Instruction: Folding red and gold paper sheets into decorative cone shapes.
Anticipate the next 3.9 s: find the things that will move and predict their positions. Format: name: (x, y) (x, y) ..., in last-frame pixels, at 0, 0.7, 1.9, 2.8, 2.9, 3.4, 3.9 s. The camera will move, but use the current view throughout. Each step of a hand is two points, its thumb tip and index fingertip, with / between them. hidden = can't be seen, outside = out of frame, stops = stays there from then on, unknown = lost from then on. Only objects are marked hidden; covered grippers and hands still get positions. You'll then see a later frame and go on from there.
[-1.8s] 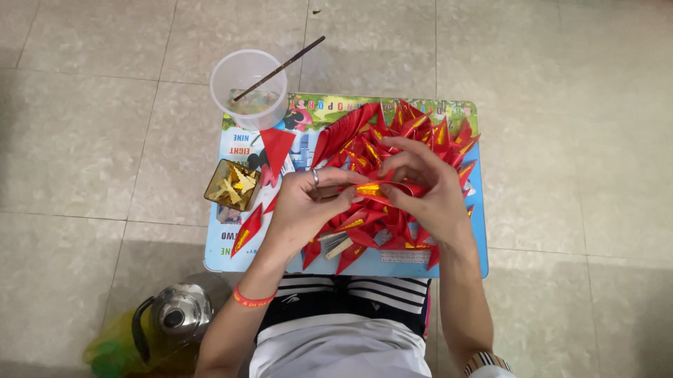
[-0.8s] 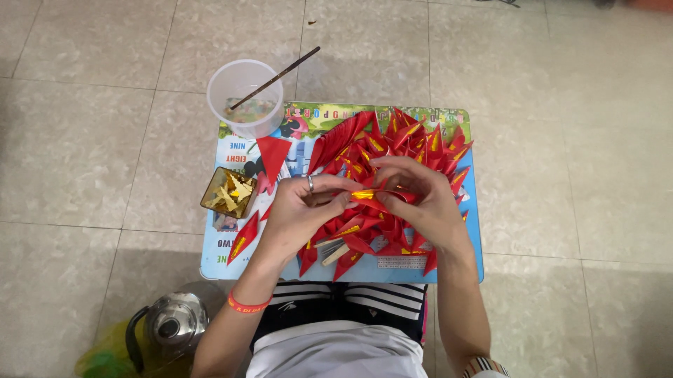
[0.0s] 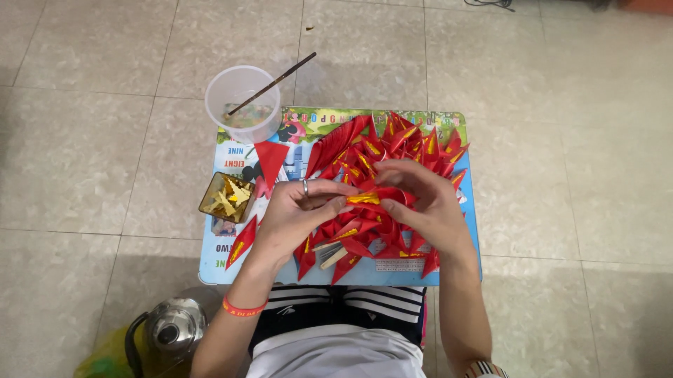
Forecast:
red paper cone with gold strip: (374, 198) (362, 194) (371, 190) (373, 195) (374, 196) (371, 207) (391, 180)
left hand: (339, 205)/(351, 191) (345, 207)/(355, 191) (360, 209)/(363, 183) (345, 196)/(354, 182) (343, 195)/(352, 182) (337, 209)/(346, 191) (323, 236)/(330, 219)
right hand: (384, 206)/(380, 168) (370, 228)/(375, 180) (385, 202)/(389, 171) (376, 212)/(386, 182) (380, 212)/(397, 184) (385, 218)/(401, 172) (390, 198)/(412, 156)

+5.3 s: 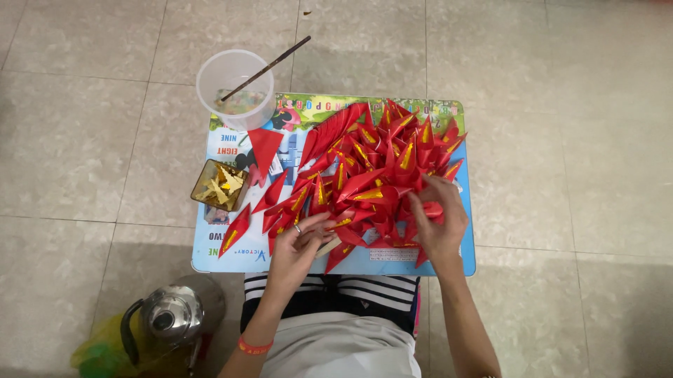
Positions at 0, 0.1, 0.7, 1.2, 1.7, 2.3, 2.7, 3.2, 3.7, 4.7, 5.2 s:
red folded paper cone: (271, 193) (271, 193) (271, 193) (271, 193) (271, 193) (271, 193) (271, 193) (262, 196) (245, 209) (262, 188) (280, 199)
left hand: (320, 231)/(329, 214) (320, 231)/(328, 214) (322, 233)/(332, 224) (317, 234)/(326, 227) (285, 214)/(278, 200) (256, 228)/(251, 214) (273, 214)/(274, 190) (262, 220)/(253, 201) (250, 232)/(237, 214) (248, 206)/(241, 185) (278, 209)/(280, 186)
right hand: (410, 194)/(425, 175) (429, 192)/(439, 178) (474, 222)/(434, 192) (442, 228)/(411, 205) (383, 229)/(370, 221) (374, 228)/(362, 225) (370, 226)/(360, 225) (294, 154)/(286, 138) (230, 98)/(253, 106) (317, 108)/(289, 87) (317, 216)/(291, 196)

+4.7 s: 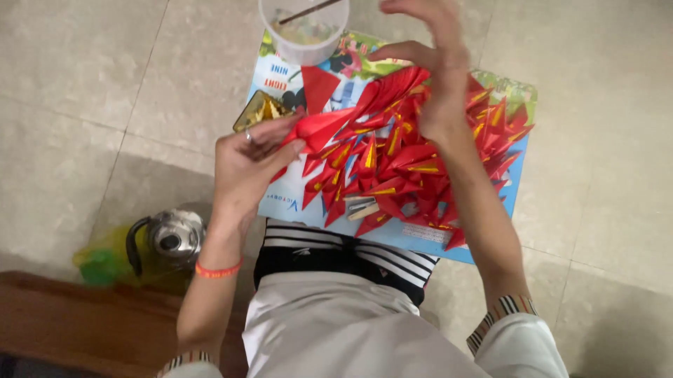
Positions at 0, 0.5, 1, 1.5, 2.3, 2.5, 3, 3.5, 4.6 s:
red folded paper cone: (320, 129) (366, 155) (363, 183) (359, 189) (324, 160) (311, 164) (286, 164) (284, 162) (292, 120)
left hand: (296, 145)/(290, 119) (343, 160)/(348, 134) (336, 175)/(350, 157) (325, 185)/(338, 163) (298, 172)/(298, 141) (286, 175)/(284, 149) (262, 173)/(261, 148) (261, 171)/(260, 144) (267, 135)/(263, 100)
right hand: (449, 52)/(393, 12) (425, 190)/(374, 153) (439, 220)/(385, 195) (438, 233)/(396, 200) (392, 93)/(362, 86) (314, 27)/(321, 38) (294, 19)/(320, 46) (291, 21)/(319, 46) (414, 75)/(339, 62)

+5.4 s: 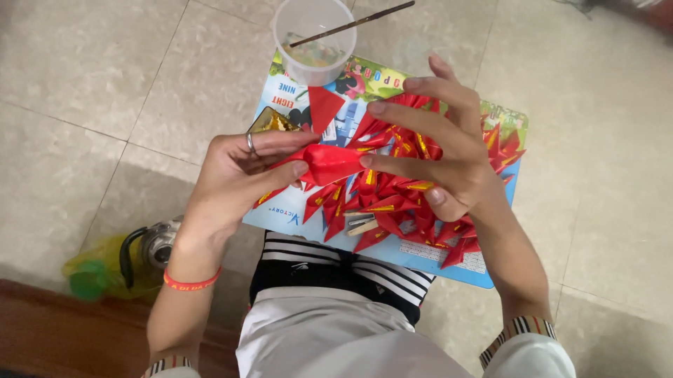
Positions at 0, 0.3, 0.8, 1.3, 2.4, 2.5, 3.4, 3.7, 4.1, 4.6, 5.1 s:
red folded paper cone: (331, 164) (321, 156) (351, 152) (353, 174) (369, 186) (370, 185) (376, 186) (372, 185) (379, 188) (383, 192) (382, 193)
serrated gold foil piece: hidden hidden hidden hidden hidden hidden hidden (297, 123) (357, 189) (369, 188) (368, 191)
left hand: (299, 167)/(308, 133) (296, 171)/(302, 145) (345, 185)/(335, 153) (357, 200)/(340, 161) (258, 146)/(264, 139) (256, 151)/(264, 139) (273, 128)/(270, 117) (285, 130)/(287, 114) (341, 190)/(342, 180) (356, 191)/(356, 180) (358, 193)/(368, 167)
right hand: (423, 185)/(366, 160) (463, 192)/(406, 159) (345, 206)/(381, 170) (355, 206)/(402, 184) (387, 203)/(428, 179) (387, 203)/(428, 177) (397, 198)/(432, 175) (395, 197)/(434, 170) (401, 196)/(441, 164) (396, 203)/(432, 167) (379, 190)/(415, 153)

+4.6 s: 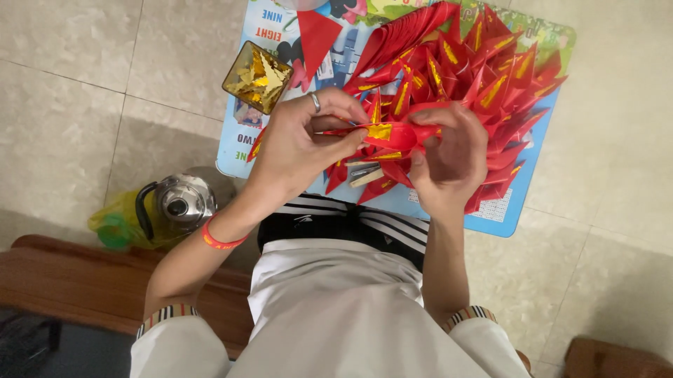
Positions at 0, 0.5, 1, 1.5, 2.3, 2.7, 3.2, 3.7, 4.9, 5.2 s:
red folded paper cone: (396, 136) (394, 138) (397, 143) (406, 143) (408, 147) (406, 149) (413, 150) (439, 161) (477, 134) (458, 143)
serrated gold foil piece: (379, 132) (377, 136) (379, 143) (385, 145) (386, 148) (389, 150) (399, 149) (427, 160) (472, 127) (455, 136)
left hand: (363, 137)/(363, 123) (365, 140)/(376, 107) (370, 146)/(383, 119) (370, 149)/(386, 121) (374, 152)/(392, 111) (372, 150)/(387, 126) (369, 147)/(382, 135) (402, 169)/(409, 147) (427, 144)/(437, 127) (435, 134)/(440, 119)
right hand: (412, 149)/(459, 102) (391, 134)/(437, 85) (387, 144)/(435, 85) (389, 147)/(437, 84) (389, 150)/(439, 89) (405, 151)/(446, 95) (435, 156)/(473, 111) (457, 166)/(498, 129) (484, 163)/(544, 142) (460, 166)/(525, 154)

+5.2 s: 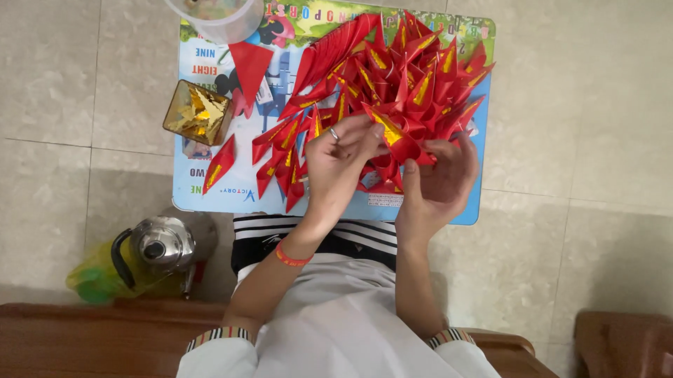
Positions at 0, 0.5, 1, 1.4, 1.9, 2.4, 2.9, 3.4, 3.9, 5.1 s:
red folded paper cone: (394, 138) (386, 141) (393, 138) (397, 143) (395, 148) (368, 151) (423, 107) (417, 103) stops
serrated gold foil piece: (389, 131) (382, 138) (391, 142) (390, 145) (390, 148) (365, 146) (423, 101) (416, 97) stops
left hand: (375, 133)/(379, 117) (376, 132)/(379, 122) (382, 140)/(382, 125) (387, 146)/(388, 130) (380, 144)/(385, 129) (352, 134)/(359, 123) (355, 141)/(359, 122) (289, 118)/(287, 105) (309, 95)/(306, 86) (306, 150)/(298, 112)
right hand: (406, 159)/(462, 136) (394, 165)/(445, 140) (396, 154)/(437, 124) (398, 150)/(434, 120) (397, 155)/(427, 125) (371, 174)/(407, 142) (410, 131)/(462, 103) (434, 121)/(472, 96) (442, 163)/(445, 134) (335, 154)/(350, 105)

